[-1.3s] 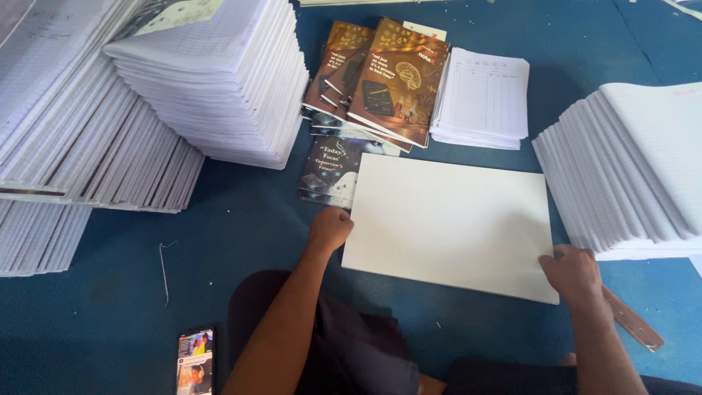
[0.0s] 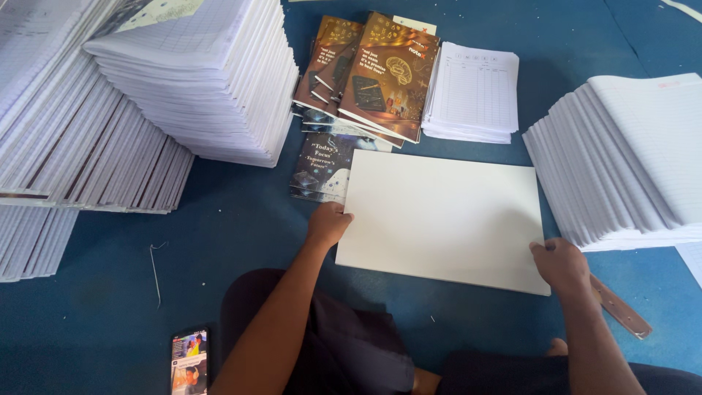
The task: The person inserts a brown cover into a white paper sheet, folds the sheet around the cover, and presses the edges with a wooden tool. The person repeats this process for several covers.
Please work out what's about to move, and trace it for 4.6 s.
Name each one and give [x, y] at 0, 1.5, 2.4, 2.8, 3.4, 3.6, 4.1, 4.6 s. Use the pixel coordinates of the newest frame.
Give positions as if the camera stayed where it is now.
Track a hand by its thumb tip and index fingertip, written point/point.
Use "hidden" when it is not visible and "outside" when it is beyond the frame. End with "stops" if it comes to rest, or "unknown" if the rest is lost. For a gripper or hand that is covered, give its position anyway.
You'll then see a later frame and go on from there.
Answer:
brown notebook cover with white inside: [442, 221] [452, 218] [436, 207] [434, 202] [416, 198] [412, 203] stops
left hand: [351, 216]/[345, 212] [345, 211]/[338, 204] [362, 218]/[355, 206] [356, 207]/[355, 203] [366, 194]/[360, 207] [373, 207]/[363, 212] [371, 216]/[363, 209] [371, 215]/[363, 208]
right hand: [533, 245]/[548, 246] [552, 237]/[572, 227] [531, 216]/[507, 187] [450, 214]/[474, 170] [410, 223]/[451, 172] [400, 223]/[442, 172] [396, 223]/[438, 177] [394, 223]/[435, 177]

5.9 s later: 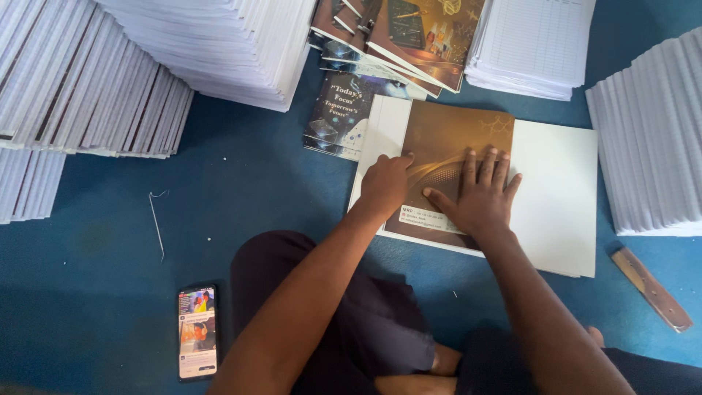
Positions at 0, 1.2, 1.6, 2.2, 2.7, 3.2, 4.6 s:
flat wooden creasing tool: [652, 289] [637, 286] [638, 280] [518, 221] [528, 163] [521, 126] [562, 266]
left hand: [398, 172]/[409, 155] [427, 196]/[432, 154] [429, 204]/[438, 164] [435, 215]/[435, 160] [436, 218]/[440, 163] stops
right hand: [426, 192]/[473, 148] [626, 278]/[639, 278] [624, 269]/[641, 248] [498, 223]/[483, 195] [507, 165]/[502, 137] [508, 124]/[510, 98] [555, 269]/[538, 253]

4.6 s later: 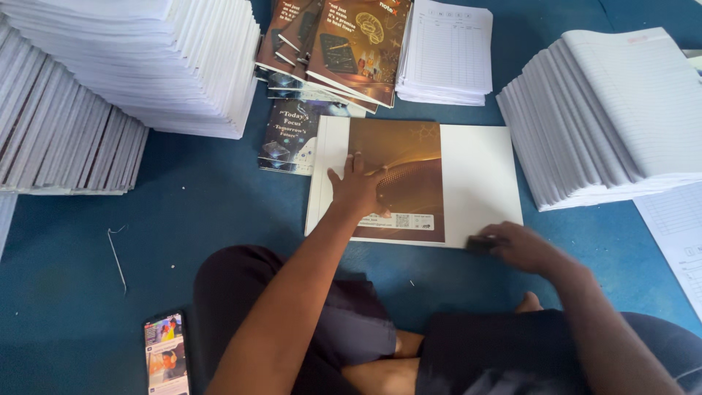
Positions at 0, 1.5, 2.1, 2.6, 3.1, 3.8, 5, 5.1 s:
brown notebook cover with white inside: [395, 180] [396, 161] [382, 81] [329, 41] [355, 30] [361, 41] stops
brown notebook cover with white inside: [478, 181] [478, 181] [478, 181] [478, 181] [478, 181] [417, 180] [422, 186] [423, 185]
flat wooden creasing tool: [499, 245] [573, 250] stops
left hand: [387, 220]/[385, 167] [430, 242]/[419, 192] [357, 148]/[355, 133] [320, 71]/[317, 61] [334, 59]/[331, 54] [330, 163]/[314, 145] [327, 178]/[327, 170] [327, 178]/[328, 171]
right hand: [494, 248]/[479, 237] [449, 190]/[444, 187] [433, 209]/[431, 202] [428, 213]/[431, 207] [424, 209]/[431, 204] [489, 210]/[503, 212] [512, 216]/[528, 199] [511, 213]/[529, 197]

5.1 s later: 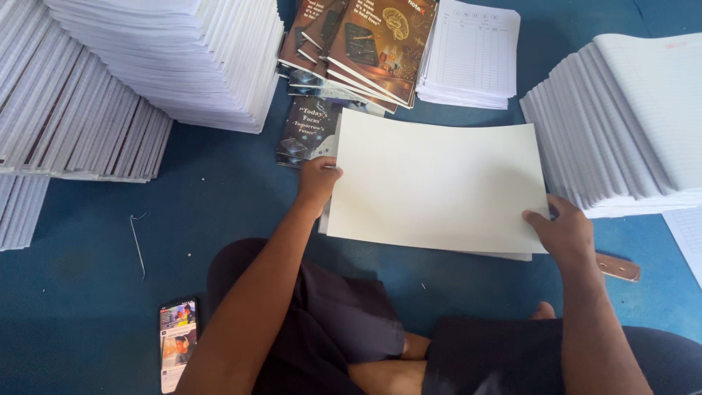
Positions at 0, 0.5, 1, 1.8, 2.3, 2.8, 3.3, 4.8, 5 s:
brown notebook cover with white inside: [437, 181] [445, 183] [445, 188] [435, 179] [420, 169] [412, 183] stops
left hand: [342, 172]/[343, 165] [352, 172]/[354, 163] [346, 173]/[348, 168] [363, 175]/[359, 168] [362, 176]/[359, 167] [358, 175]/[359, 171] [367, 180]/[358, 172] stops
right hand: [525, 214]/[545, 198] [523, 216]/[552, 214] [538, 205]/[556, 200] [482, 183]/[461, 161] [412, 187]/[441, 140] [398, 198]/[421, 156] [390, 197]/[414, 158] stops

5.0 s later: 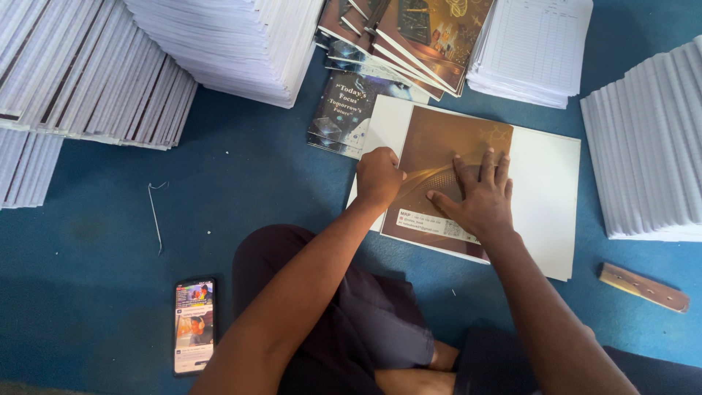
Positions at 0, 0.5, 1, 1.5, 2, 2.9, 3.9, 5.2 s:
flat wooden creasing tool: [644, 287] [644, 287] [644, 287] [644, 287] [634, 281] [550, 232] [524, 153] [508, 246]
left hand: [403, 172]/[396, 165] [401, 172]/[396, 160] [401, 165]/[410, 153] [417, 168]/[412, 148] [430, 212]/[422, 173] [431, 208]/[439, 161] stops
right hand: [428, 197]/[457, 156] [427, 195]/[454, 154] [429, 191]/[453, 156] [573, 230]/[567, 214] [636, 287]/[628, 262] [548, 231]/[531, 206] [514, 157]/[514, 130] [507, 252]/[486, 230]

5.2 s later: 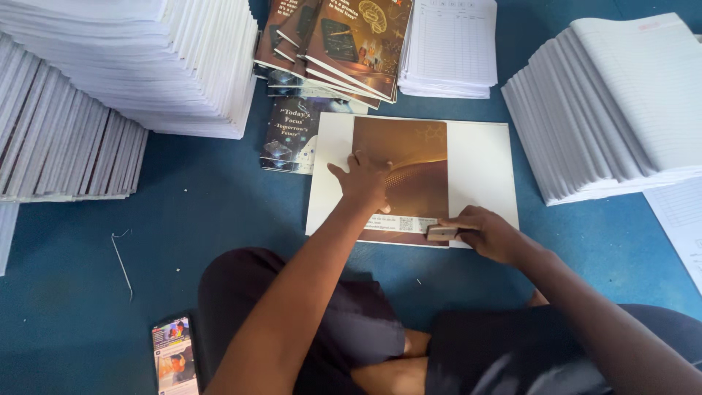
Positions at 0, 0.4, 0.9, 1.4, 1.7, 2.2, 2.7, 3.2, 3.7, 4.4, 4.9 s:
brown notebook cover with white inside: [399, 181] [401, 182] [402, 181] [405, 180] [404, 178] [418, 161] [410, 118] [345, 42] [353, 22] [364, 25] [364, 25]
flat wooden creasing tool: [458, 233] [474, 251] [557, 243] [564, 245] stops
left hand: [385, 212]/[389, 164] [386, 215]/[391, 165] [388, 215]/[391, 164] [389, 215]/[385, 163] [389, 212]/[378, 157] [435, 243]/[428, 192] [397, 182]/[397, 160] [335, 77]/[341, 88] [347, 59]/[344, 56] [337, 95]/[336, 101] [319, 176]/[306, 163]
right hand: [460, 239]/[438, 221] [474, 253]/[451, 239] [553, 233]/[560, 220] [462, 208]/[468, 203] [446, 208]/[455, 200] [471, 183]/[466, 178] [462, 190]/[453, 188] [447, 210]/[449, 204] [447, 204]/[450, 201] [456, 202]/[458, 198] [493, 206]/[524, 203]

